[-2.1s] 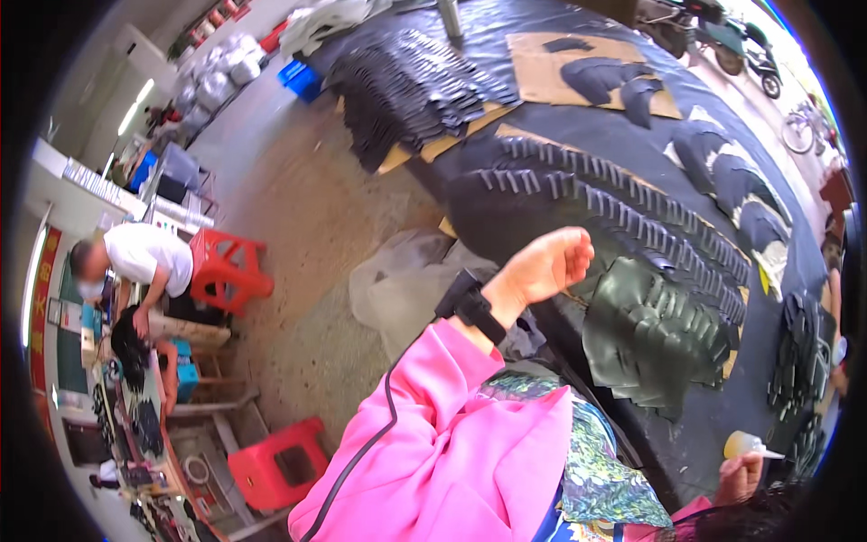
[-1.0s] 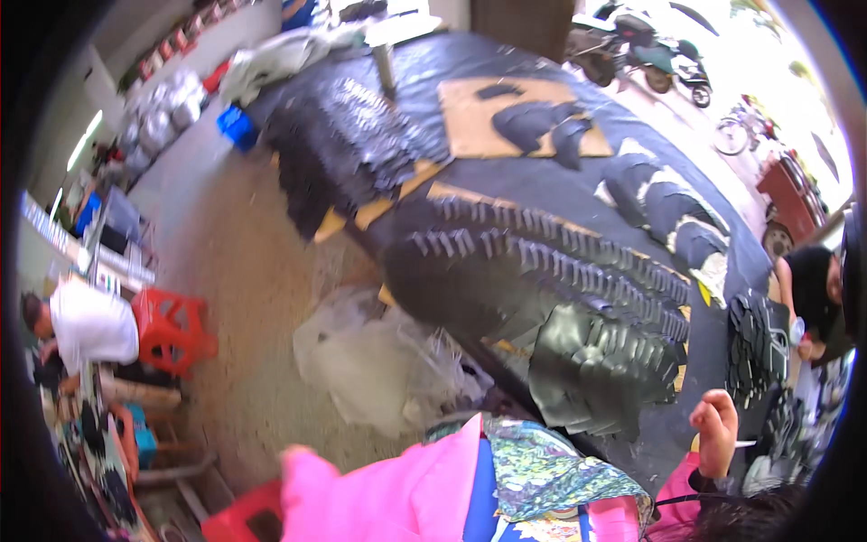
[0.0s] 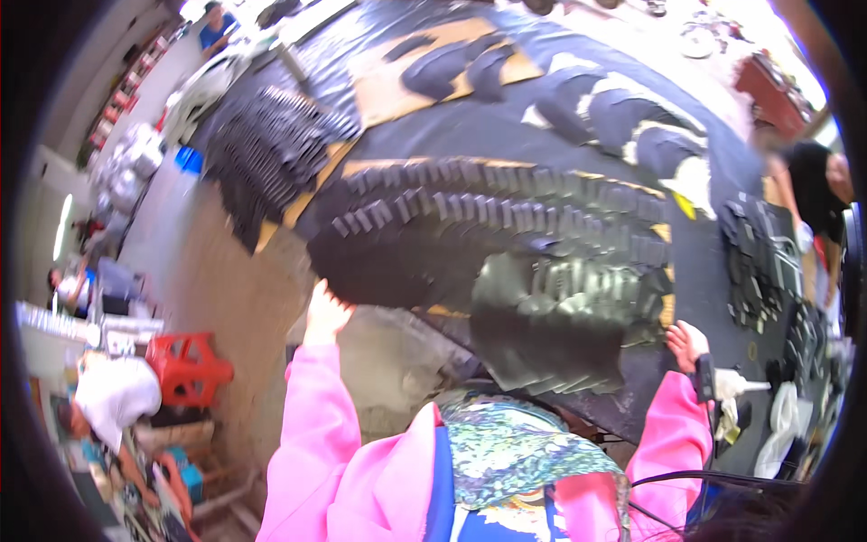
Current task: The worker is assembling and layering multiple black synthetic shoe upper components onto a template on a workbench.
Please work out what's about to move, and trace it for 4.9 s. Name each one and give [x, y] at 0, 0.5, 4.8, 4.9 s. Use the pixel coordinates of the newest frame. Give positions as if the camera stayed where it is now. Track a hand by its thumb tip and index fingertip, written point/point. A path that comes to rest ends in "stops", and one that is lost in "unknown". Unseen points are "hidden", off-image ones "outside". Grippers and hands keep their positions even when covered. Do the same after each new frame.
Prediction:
cardboard sheet with two long rows and a short row of black shoe pieces: [504, 257] [504, 257] [469, 229] [463, 225]
cardboard sheet with three full rows of black shoe pieces: [278, 152] [278, 152] [265, 138] [261, 135]
left hand: [313, 291]/[325, 287] [289, 282]/[297, 282] [242, 204]/[240, 193] [234, 198]/[232, 187]
right hand: [677, 318]/[670, 317] [690, 321]/[682, 317] [663, 311]/[651, 308] [654, 301]/[641, 302]

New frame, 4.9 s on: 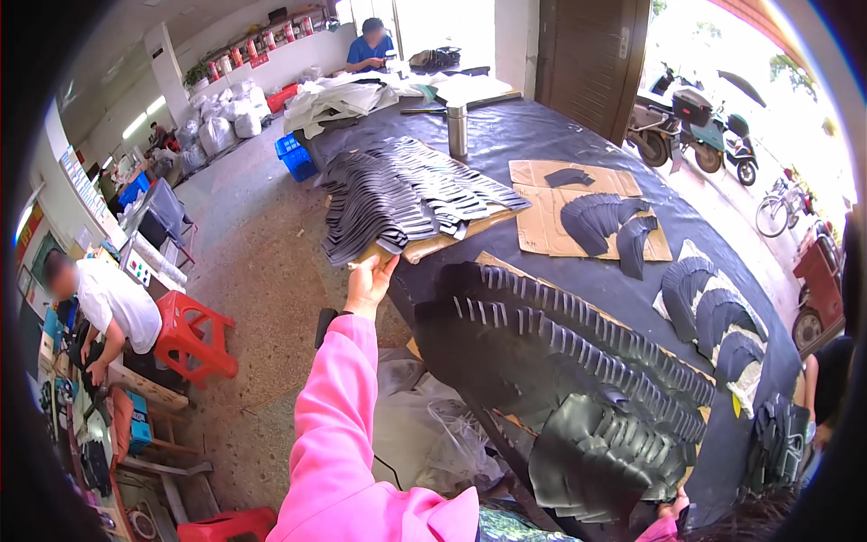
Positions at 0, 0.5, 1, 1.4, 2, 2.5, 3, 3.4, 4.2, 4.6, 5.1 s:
cardboard sheet with two long rows and a short row of black shoe pieces: [572, 379] [530, 343] [528, 344] [549, 366] [500, 534] stops
cardboard sheet with three full rows of black shoe pieces: [415, 198] [414, 192] [422, 192] [442, 214] [456, 240] [447, 251] [427, 248] [424, 237] [457, 267] [435, 329] [603, 512]
left hand: [374, 253]/[377, 241] [377, 236]/[380, 224] [389, 236]/[394, 224] [409, 257]/[412, 244] [427, 299]/[431, 280] [444, 310]/[445, 288] [458, 333]/[460, 300] [362, 299]/[373, 285] [298, 278]/[341, 257] [219, 303]/[251, 283] [257, 267]/[317, 261]
right hand: [684, 477]/[673, 476] [642, 446]/[631, 436] [609, 434]/[601, 425] [594, 425]/[586, 418] [638, 466]/[631, 463] [576, 286]/[542, 289] [534, 258]/[521, 251] [537, 261]/[515, 256] [597, 337]/[579, 325] [649, 443]/[623, 413] outside

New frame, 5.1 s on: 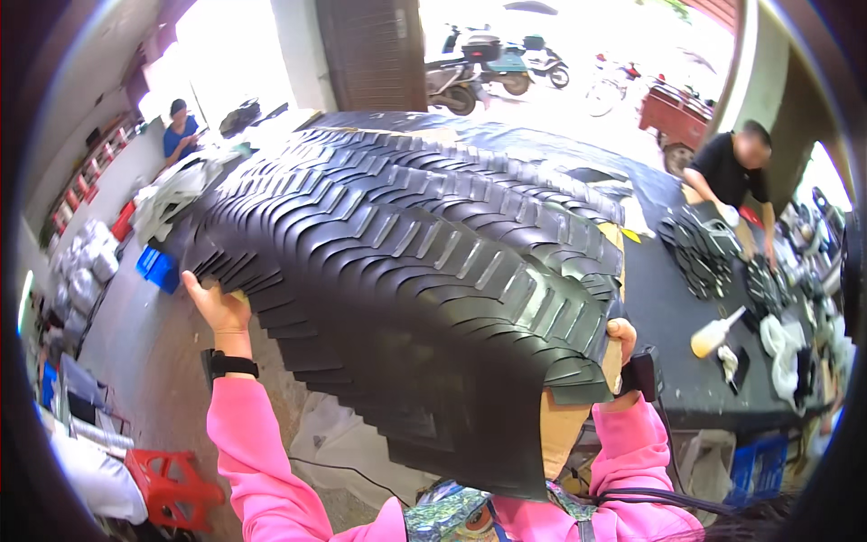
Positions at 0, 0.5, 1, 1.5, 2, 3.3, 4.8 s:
cardboard sheet with three full rows of black shoe pieces: [427, 278] [618, 326] [678, 347] [706, 353] [761, 344] [731, 318] [622, 267]
left hand: [189, 272]/[220, 248] [427, 239]/[443, 232] [491, 273]/[503, 272] [479, 293]/[489, 291] [519, 341]/[529, 336] [552, 392]/[556, 391] [445, 370]/[447, 369]
right hand: [617, 326]/[583, 299] [696, 424]/[699, 387] [708, 433]/[707, 402] [708, 451]/[706, 420] [708, 470]/[710, 442] [710, 439]/[711, 420] [703, 361]/[703, 358]

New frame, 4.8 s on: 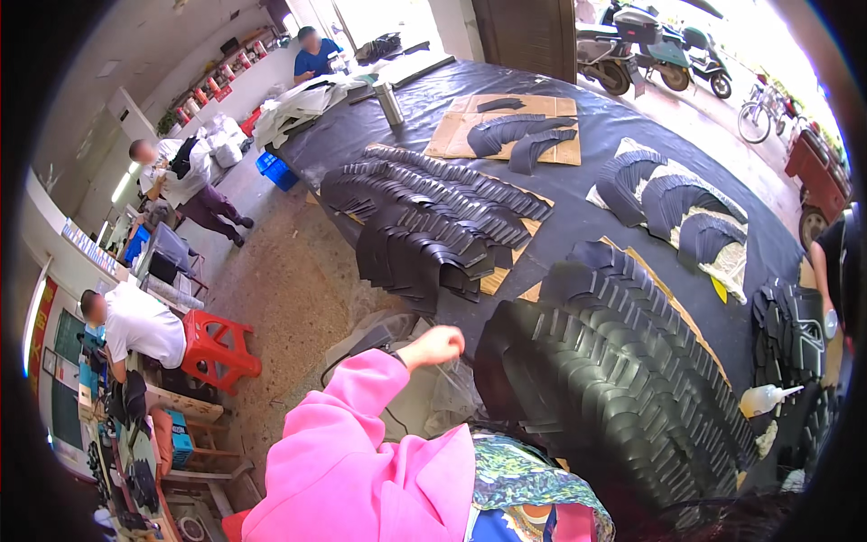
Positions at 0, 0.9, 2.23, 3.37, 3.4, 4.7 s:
cardboard sheet with three full rows of black shoe pieces: [616, 386] [616, 386] [652, 356] [676, 385] [671, 382] [655, 365]
left hand: [456, 353]/[460, 352] [510, 283]/[510, 285] [468, 286]/[470, 285] [515, 279]/[518, 274] [522, 277]/[524, 272] [681, 260]/[682, 257]
right hand: [720, 481]/[722, 477] [723, 455]/[725, 452] [727, 469]/[723, 467] [721, 489]/[713, 485] [719, 490]/[712, 487] [712, 504]/[715, 501]

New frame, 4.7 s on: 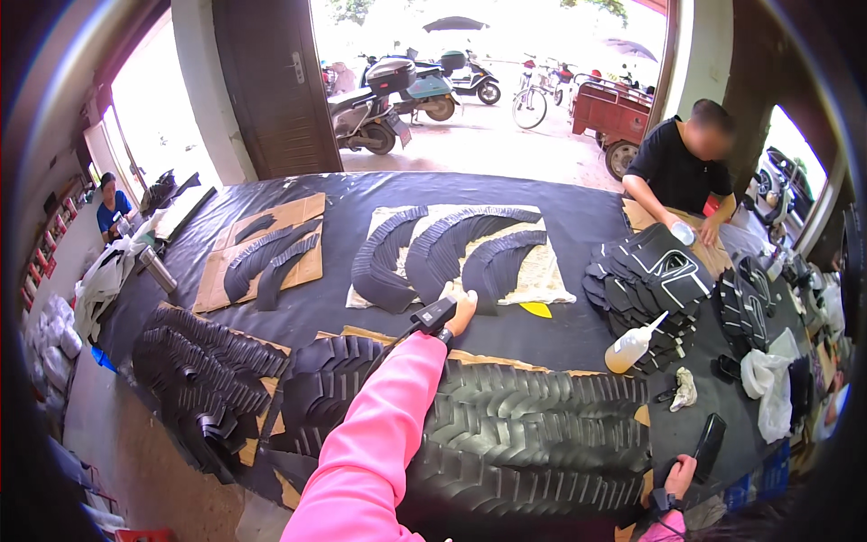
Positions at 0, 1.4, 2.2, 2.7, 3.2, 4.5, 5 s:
white sheet with arcs of small black pieces: [454, 256] [457, 285] stops
fanned stack of small black shoe pieces: [494, 260] [494, 260] [462, 264] [534, 260] [545, 238] [536, 272] [541, 274]
left hand: [466, 303]/[466, 299] [461, 320]/[457, 310] [431, 283]/[433, 268] [504, 264]/[516, 242] [507, 247]/[520, 219] [502, 287]/[517, 257] [496, 317]/[512, 266]
right hand: [678, 464]/[679, 459] [674, 463]/[677, 462] [649, 457]/[655, 454] [668, 463]/[674, 461] [668, 459]/[674, 457] [522, 341]/[529, 331] [520, 315]/[498, 295]

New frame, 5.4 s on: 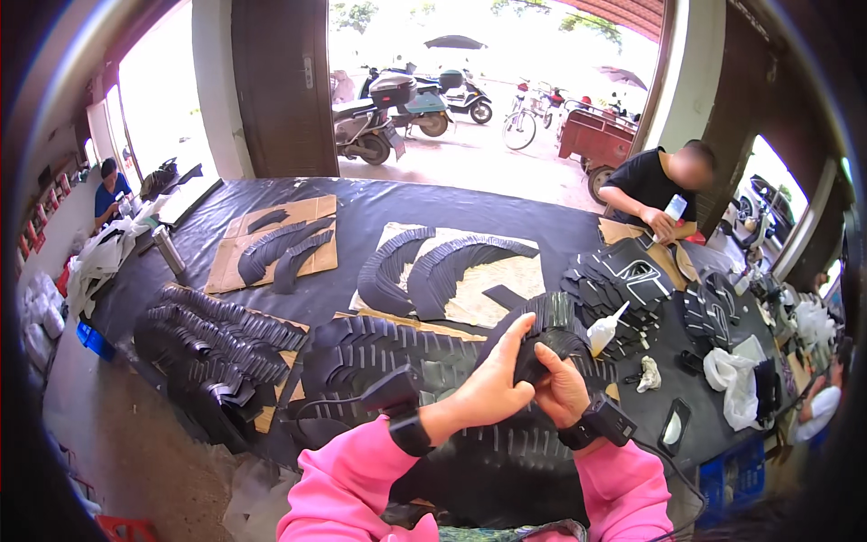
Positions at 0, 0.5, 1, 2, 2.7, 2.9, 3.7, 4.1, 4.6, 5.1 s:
fanned stack of small black shoe pieces: [546, 332] [533, 379] [522, 443] [467, 525] [463, 517] [467, 522] [592, 534] [612, 512] [601, 503] [599, 502]
single black synthetic shoe piece: hidden hidden hidden hidden hidden hidden [637, 485] [637, 471] [634, 454] [633, 453]
left hand: [520, 380]/[528, 313] [505, 401]/[502, 352] [514, 504]/[538, 478] outside/[483, 515] [496, 540]/[487, 511] [503, 531]/[504, 517] outside/[585, 531] [595, 516]/[609, 505] [590, 505]/[599, 497] [590, 505]/[598, 497]
right hand: [539, 347]/[533, 331] [530, 407]/[522, 372] [542, 490]/[517, 467] outside/[503, 529] [522, 540]/[510, 532] [523, 533]/[514, 530] [645, 460]/[639, 460] [633, 446]/[628, 450] [631, 434]/[617, 433] [625, 434]/[616, 436]

